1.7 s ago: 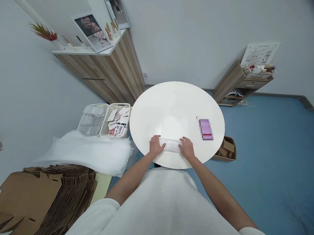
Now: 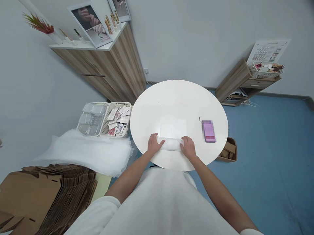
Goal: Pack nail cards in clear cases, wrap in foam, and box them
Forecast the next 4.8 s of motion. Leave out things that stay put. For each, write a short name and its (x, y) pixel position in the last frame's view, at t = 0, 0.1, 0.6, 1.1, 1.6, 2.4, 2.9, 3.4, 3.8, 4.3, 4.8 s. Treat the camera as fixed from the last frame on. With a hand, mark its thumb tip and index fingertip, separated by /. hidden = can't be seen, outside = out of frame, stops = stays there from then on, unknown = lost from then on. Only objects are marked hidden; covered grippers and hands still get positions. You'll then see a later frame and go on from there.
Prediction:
left hand: (164, 141)/(159, 135) (168, 149)/(166, 139) (170, 157)/(170, 150) (165, 141)/(164, 142) (169, 148)/(170, 141) (171, 157)/(176, 148) (172, 153)/(175, 144) (173, 160)/(178, 152) (165, 149)/(159, 143) (166, 145)/(161, 142) (171, 148)/(171, 146)
right hand: (181, 145)/(181, 139) (176, 150)/(175, 143) (177, 158)/(176, 150) (178, 141)/(179, 140) (183, 143)/(189, 138) (186, 146)/(186, 145) (180, 146)/(178, 144) (181, 149)/(179, 141) (175, 150)/(177, 140) (172, 155)/(175, 141) (168, 158)/(170, 143)

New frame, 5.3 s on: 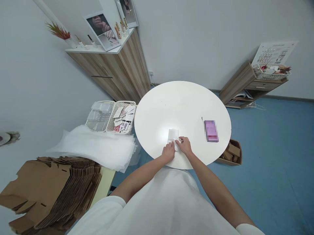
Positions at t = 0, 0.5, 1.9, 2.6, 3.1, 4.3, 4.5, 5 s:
white foam-wrapped nail card case: (175, 143) (174, 143) (172, 145) (174, 144) (170, 142) (141, 118) stops
left hand: (174, 150)/(174, 143) (172, 147)/(174, 143) (172, 144)/(170, 142) (170, 143)/(167, 141) (167, 145)/(165, 142) (141, 127)/(138, 121) (141, 127)/(138, 121) (141, 141)/(137, 133)
right hand: (177, 141)/(178, 138) (176, 141)/(176, 142) (174, 144)/(174, 146) (182, 149)/(182, 148) (176, 144)/(176, 141) (146, 121)/(148, 120) (147, 121)/(149, 120) (157, 135)/(158, 131)

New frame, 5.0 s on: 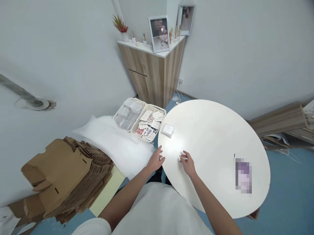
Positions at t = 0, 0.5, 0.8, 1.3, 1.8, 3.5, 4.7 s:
brown cardboard mailer box: (58, 171) (58, 171) (58, 171) (62, 172) (54, 173) (126, 157) (204, 168)
left hand: (164, 157)/(162, 147) (145, 184)/(141, 173) (109, 184)/(108, 176) (76, 190)/(74, 184) (66, 191)/(72, 189) (100, 182)/(98, 172) (187, 165)/(184, 153)
right hand: (182, 157)/(183, 151) (159, 168)/(158, 161) (132, 170)/(131, 165) (88, 163)/(87, 156) (79, 159)/(83, 157) (159, 165)/(161, 155) (221, 192)/(225, 184)

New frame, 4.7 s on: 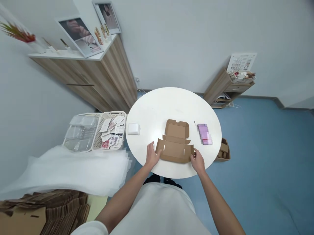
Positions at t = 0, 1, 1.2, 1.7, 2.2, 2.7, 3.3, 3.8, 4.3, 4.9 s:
left hand: (160, 151)/(155, 142) (166, 160)/(170, 160) (167, 159)/(172, 153) (169, 154)/(173, 141) (170, 155)/(173, 142) (160, 159)/(155, 149) (165, 153)/(161, 148) (162, 152)/(161, 152) (166, 155)/(160, 148) (170, 165)/(165, 144)
right hand: (193, 155)/(194, 148) (188, 134)/(186, 132) (188, 134)/(185, 132) (191, 137)/(186, 136) (182, 160)/(179, 142) (179, 159)/(177, 141) (177, 159)/(175, 142) (176, 164)/(174, 144) (177, 164)/(174, 144) (186, 154)/(190, 140)

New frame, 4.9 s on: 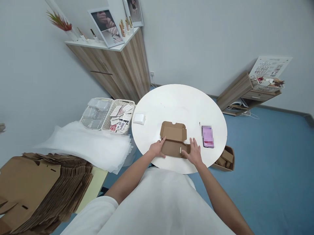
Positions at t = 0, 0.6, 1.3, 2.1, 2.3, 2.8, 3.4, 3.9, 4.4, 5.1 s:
white foam-wrapped nail card case: (139, 119) (139, 119) (139, 119) (139, 119) (139, 119) (139, 119) (139, 119) (139, 119) (144, 123) (182, 136)
brown cardboard mailer box: (173, 142) (174, 141) (176, 140) (177, 140) (177, 139) (179, 135) (188, 136) stops
left hand: (166, 159)/(166, 138) (170, 159)/(167, 139) (164, 151)/(163, 147) (162, 148)/(161, 142) (162, 147)/(163, 143) (169, 144)/(168, 141) (157, 145)/(156, 142) (140, 122)/(134, 118) (141, 124)/(141, 123) (176, 140)/(175, 136)
right hand: (183, 151)/(191, 140) (183, 153)/(185, 145) (183, 150)/(184, 152) (182, 146)/(183, 149) (184, 149)/(184, 148) (189, 146)/(188, 144) (178, 154)/(179, 149) (147, 124)/(150, 122) (149, 125)/(151, 122) (186, 144)/(186, 138)

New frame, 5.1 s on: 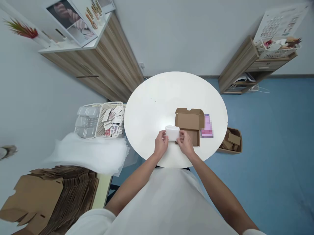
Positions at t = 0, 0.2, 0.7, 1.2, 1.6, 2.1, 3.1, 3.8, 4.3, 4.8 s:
white foam-wrapped nail card case: (172, 133) (185, 137) (183, 137) (162, 140) (161, 140) (158, 141) (158, 141) hidden hidden hidden
brown cardboard mailer box: (189, 129) (189, 129) (189, 129) (171, 129) (171, 129) (169, 130) (167, 132) stops
left hand: (168, 137)/(167, 132) (178, 140)/(177, 134) (178, 142)/(179, 133) (158, 143)/(157, 136) (156, 142)/(156, 137) (153, 131)/(153, 130) (148, 128)/(154, 129) (156, 140)/(153, 134) (156, 140)/(154, 134) (160, 141)/(157, 131)
right hand: (179, 139)/(180, 133) (191, 142)/(192, 135) (189, 140)/(187, 134) (172, 143)/(170, 138) (173, 143)/(171, 138) (179, 129)/(181, 126) (181, 124)/(175, 127) (177, 138)/(179, 133) (177, 140)/(179, 135) (177, 143)/(179, 133)

